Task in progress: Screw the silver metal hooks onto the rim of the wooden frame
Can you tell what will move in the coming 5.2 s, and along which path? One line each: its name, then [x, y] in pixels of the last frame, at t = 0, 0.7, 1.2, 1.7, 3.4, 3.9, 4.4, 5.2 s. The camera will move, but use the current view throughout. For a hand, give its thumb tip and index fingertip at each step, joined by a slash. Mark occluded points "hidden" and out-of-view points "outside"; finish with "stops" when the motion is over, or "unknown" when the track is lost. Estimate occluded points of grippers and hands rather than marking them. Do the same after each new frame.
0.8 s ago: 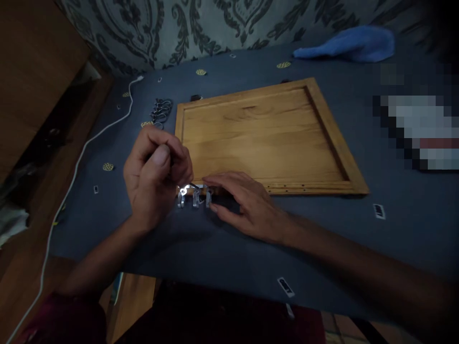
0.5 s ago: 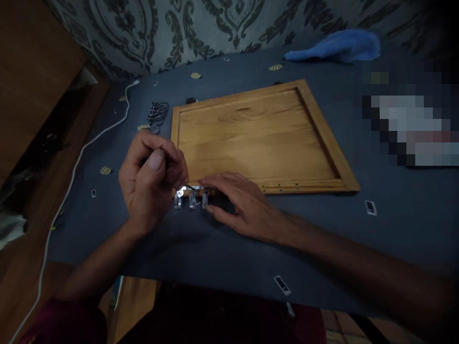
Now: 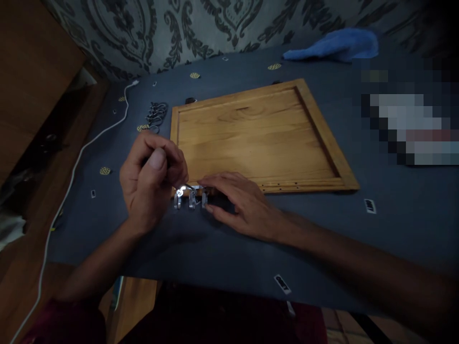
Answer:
yellow-handled screwdriver: [184, 183] [173, 169] [174, 170] [159, 160] [207, 167] [220, 162] stops
left hand: [175, 140]/[180, 164] [180, 165]/[182, 155] [184, 161]/[181, 155] [160, 140]/[160, 139] unknown
right hand: [207, 204]/[197, 186] [206, 204]/[195, 187] [206, 205]/[197, 186] [207, 203]/[196, 185] [223, 173]/[219, 185] [225, 170]/[223, 180] [233, 163]/[229, 166] [235, 161]/[230, 163]

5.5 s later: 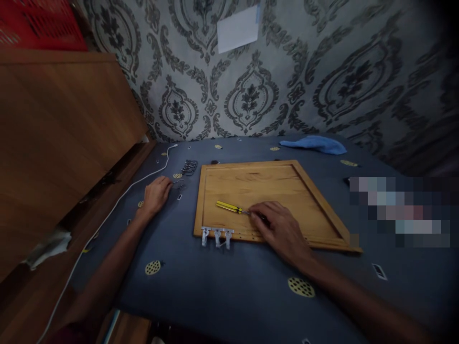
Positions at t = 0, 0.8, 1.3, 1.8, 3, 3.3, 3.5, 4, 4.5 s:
silver metal hook: [175, 186] [240, 245] [245, 240] stops
left hand: [176, 187]/[173, 183] [239, 234]/[239, 236] [233, 250]/[237, 224] [232, 252]/[240, 224] [244, 264]/[248, 227] [245, 259]/[249, 226] [244, 255]/[249, 225] [242, 254]/[248, 221] [241, 255]/[246, 220]
right hand: [253, 214]/[248, 215] [244, 260]/[237, 249] [245, 255]/[246, 261] [244, 255]/[245, 265] [244, 254]/[241, 265] [243, 253]/[243, 266] [244, 253]/[241, 265] [257, 250]/[251, 250] [254, 251]/[244, 250]

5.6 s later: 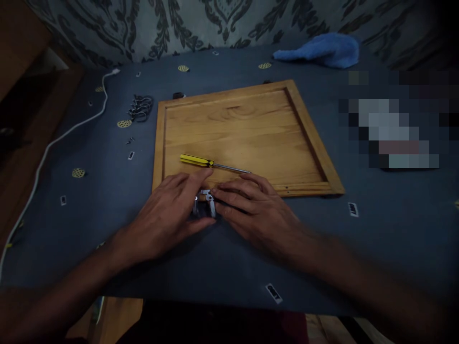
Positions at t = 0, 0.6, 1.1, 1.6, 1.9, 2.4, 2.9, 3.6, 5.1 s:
left hand: [210, 216]/[215, 172] [209, 215]/[215, 172] [209, 214]/[215, 174] [207, 214]/[213, 174] [207, 214]/[211, 174] [210, 210]/[204, 169] [208, 214]/[211, 175] stops
right hand: [219, 210]/[208, 209] [219, 210]/[209, 208] [220, 210]/[210, 208] [226, 209]/[220, 209] [223, 208]/[216, 205] [224, 214]/[216, 216] [225, 211]/[218, 211] [221, 210]/[209, 208] [219, 210]/[210, 209]

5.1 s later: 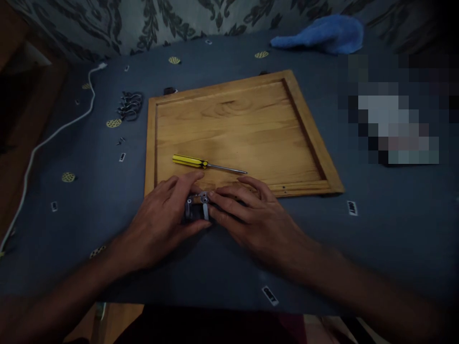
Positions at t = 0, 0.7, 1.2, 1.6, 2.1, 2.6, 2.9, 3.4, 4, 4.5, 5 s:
left hand: [204, 218]/[205, 176] [206, 219]/[206, 176] [196, 217]/[193, 166] [184, 214]/[187, 165] [175, 195]/[186, 171] [188, 226]/[196, 179] [179, 220]/[194, 179] [179, 218]/[197, 181] [162, 198]/[168, 155] [130, 149]/[131, 143] [123, 147]/[125, 144]

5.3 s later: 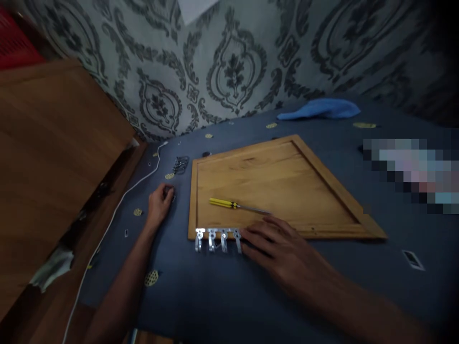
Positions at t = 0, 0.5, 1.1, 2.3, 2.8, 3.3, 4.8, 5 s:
small silver screw: hidden hidden hidden hidden hidden hidden [227, 217] [239, 228]
left hand: [174, 188]/[171, 187] [174, 174]/[170, 169] [175, 184]/[174, 182] [174, 188]/[175, 187] [174, 188]/[176, 189] [173, 188]/[175, 189] [231, 219]/[223, 215] [245, 229]/[239, 229]

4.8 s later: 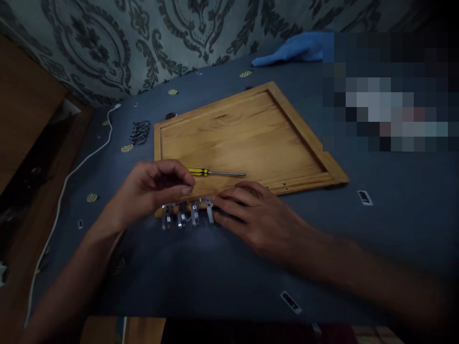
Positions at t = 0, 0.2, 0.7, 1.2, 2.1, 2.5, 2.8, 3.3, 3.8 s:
yellow-handled screwdriver: [209, 173] [209, 173] [209, 173] [209, 173] [209, 173] [209, 173] [209, 173] [209, 173] [199, 168]
small silver screw: [194, 187] [208, 197] [209, 200] [211, 199] [210, 198] [209, 200] [208, 201] hidden hidden
left hand: [198, 188]/[190, 185] [215, 197]/[209, 198] [209, 197]/[214, 200] [214, 200]/[211, 197] [214, 202]/[213, 198] [208, 199]/[209, 186] [209, 202]/[211, 202] [199, 198]/[206, 197] [183, 173]/[185, 169]

